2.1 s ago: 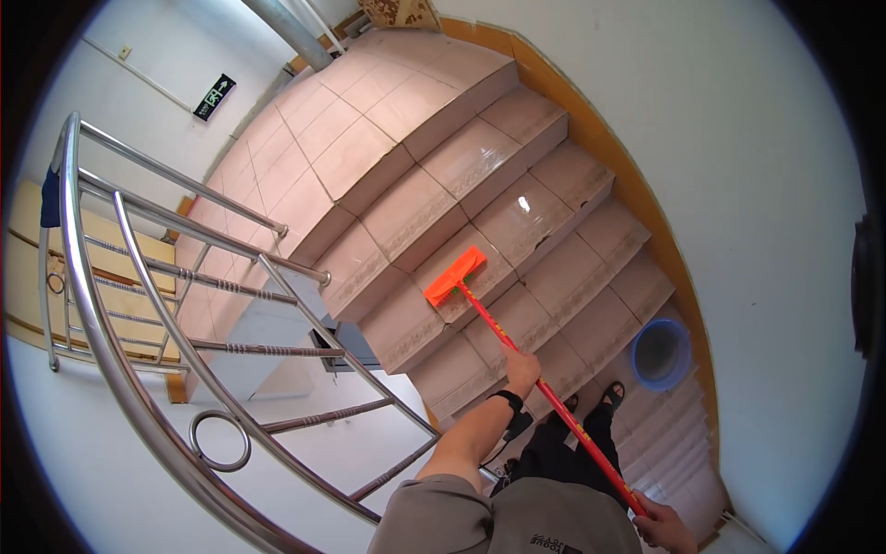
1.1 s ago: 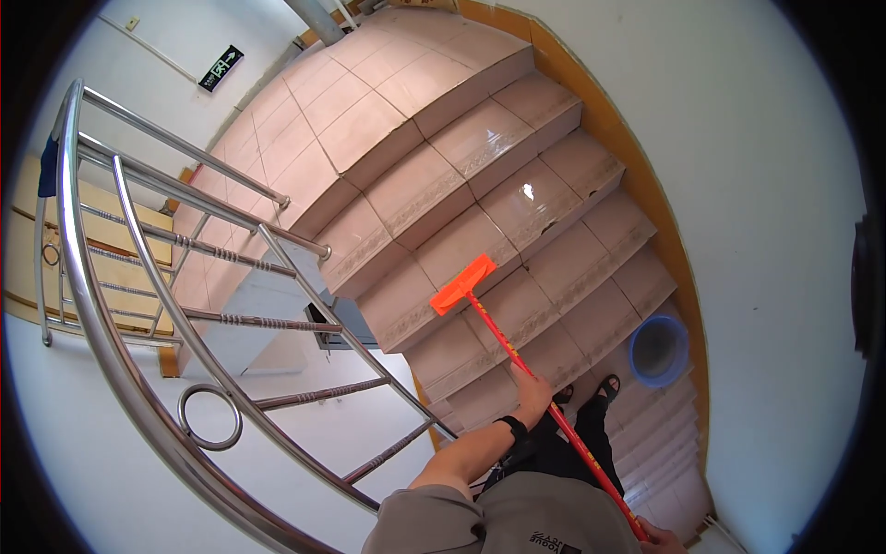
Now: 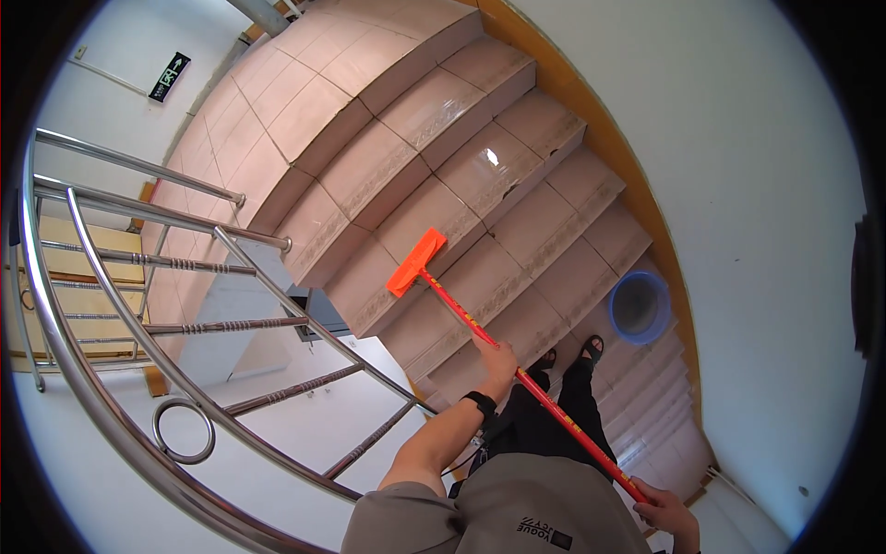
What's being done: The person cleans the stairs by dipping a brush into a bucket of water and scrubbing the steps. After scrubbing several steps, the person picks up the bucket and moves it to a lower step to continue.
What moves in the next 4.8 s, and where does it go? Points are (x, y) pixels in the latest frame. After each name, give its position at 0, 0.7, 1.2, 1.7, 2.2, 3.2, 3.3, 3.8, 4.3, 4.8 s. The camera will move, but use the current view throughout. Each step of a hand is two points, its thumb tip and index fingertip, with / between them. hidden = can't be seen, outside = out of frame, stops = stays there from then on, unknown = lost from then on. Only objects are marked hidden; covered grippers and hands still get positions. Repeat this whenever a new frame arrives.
orange scrub brush with long red handle: (526, 381) (503, 363) (505, 362) (527, 387) (542, 382) (532, 362) (531, 364) (524, 376) (510, 382) (458, 358)
left hand: (504, 342)/(480, 330) (483, 321)/(461, 310) (478, 320)/(458, 310) (502, 348)/(478, 337) (544, 309)/(543, 305) outside unknown
right hand: (635, 508)/(635, 482) (614, 490)/(613, 459) (608, 486)/(609, 454) (636, 509)/(635, 481) (642, 482)/(636, 457) (631, 466)/(626, 439) (632, 466)/(628, 440) (632, 495)/(630, 463) (620, 518)/(620, 484) (553, 545)/(556, 485)

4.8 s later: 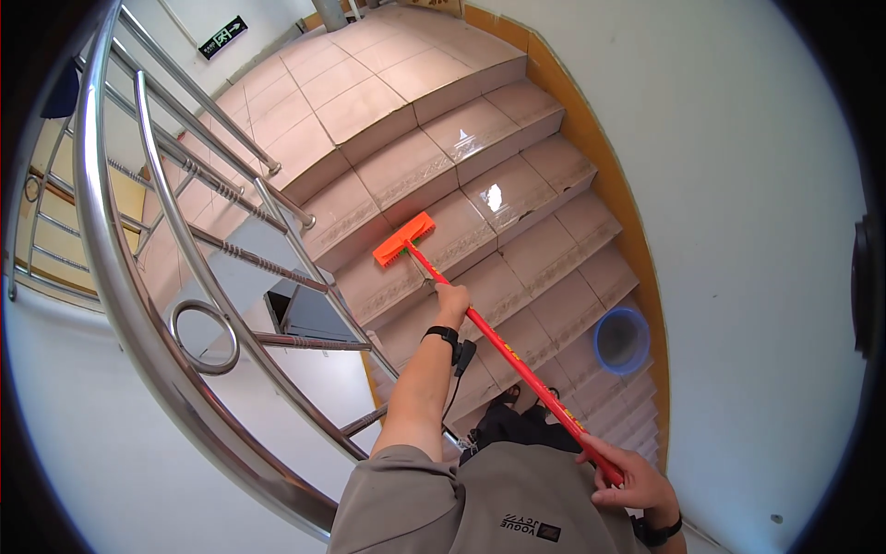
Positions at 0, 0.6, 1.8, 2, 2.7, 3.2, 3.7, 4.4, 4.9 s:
orange scrub brush with long red handle: (491, 335) (508, 366) (455, 347) (468, 358) (470, 380) (457, 368) (495, 366) (487, 366) (547, 339)
left hand: (471, 288)/(467, 289) (489, 326)/(485, 324) (426, 293)/(426, 290) (436, 302)/(434, 299) (438, 326)/(437, 324) (423, 314)/(420, 310) (455, 330)/(447, 325) (438, 326)/(438, 323) (478, 318)/(476, 316)
right hand: (593, 494)/(592, 435) (632, 533)/(623, 511) (542, 496)/(544, 494) (560, 510)/(560, 510) (576, 534)/(577, 535) (572, 500)/(568, 502) (648, 483)/(642, 485) (634, 470)/(627, 471) (704, 397)/(703, 403)

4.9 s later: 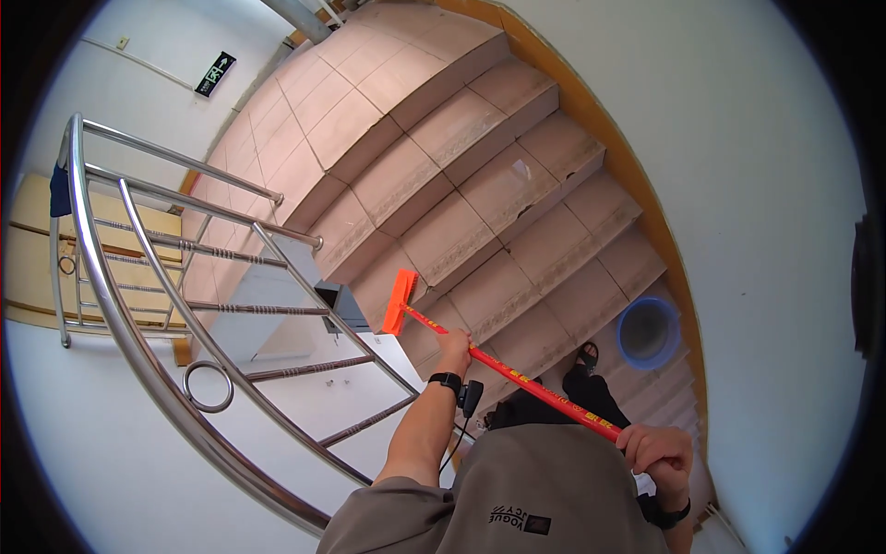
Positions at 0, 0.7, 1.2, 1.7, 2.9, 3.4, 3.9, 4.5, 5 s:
orange scrub brush with long red handle: (500, 367) (560, 322) (505, 303) (426, 305) (525, 209) (525, 206) (488, 219) (450, 247) (423, 259)
left hand: (459, 330)/(458, 329) (508, 303)/(501, 302) (470, 298)/(458, 300) (420, 305)/(416, 305) (498, 245)/(494, 246) (497, 242)/(494, 244) (474, 252)/(468, 257) (446, 271)/(440, 280) (415, 284)/(419, 285)
right hand: (644, 467)/(640, 474) (747, 370)/(744, 381) (692, 307)/(697, 325) (539, 295)/(541, 308) (694, 86)/(701, 93) (685, 78)/(691, 85) (628, 78)/(641, 87) (556, 105)/(577, 119) (503, 135)/(519, 147)

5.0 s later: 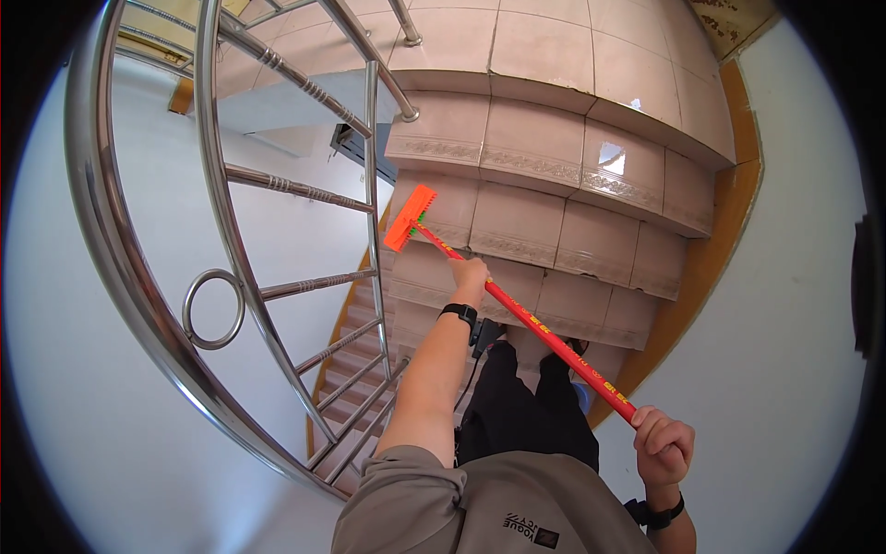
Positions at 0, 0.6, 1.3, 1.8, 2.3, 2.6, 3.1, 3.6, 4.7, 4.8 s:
orange scrub brush with long red handle: (516, 309) (529, 318) (609, 349) (607, 343) (573, 321) (542, 303) (509, 299) (519, 298) (559, 330) (538, 323)
left hand: (470, 256)/(472, 259) (475, 262)/(476, 262) (555, 295)/(546, 292) (558, 292)/(538, 284) (523, 272)/(512, 270) (497, 257)/(487, 257) (463, 253)/(452, 249) (476, 254)/(469, 252) (510, 276)/(497, 270) (488, 267)/(478, 263)
right hand: (662, 442)/(654, 453) (665, 446)/(658, 454) (733, 466)/(722, 477) (738, 458)/(728, 468) (715, 442)/(705, 452) (689, 427)/(681, 436) (668, 421)/(655, 433) (670, 428)/(663, 437) (696, 469)/(690, 481) (680, 456)/(675, 469)

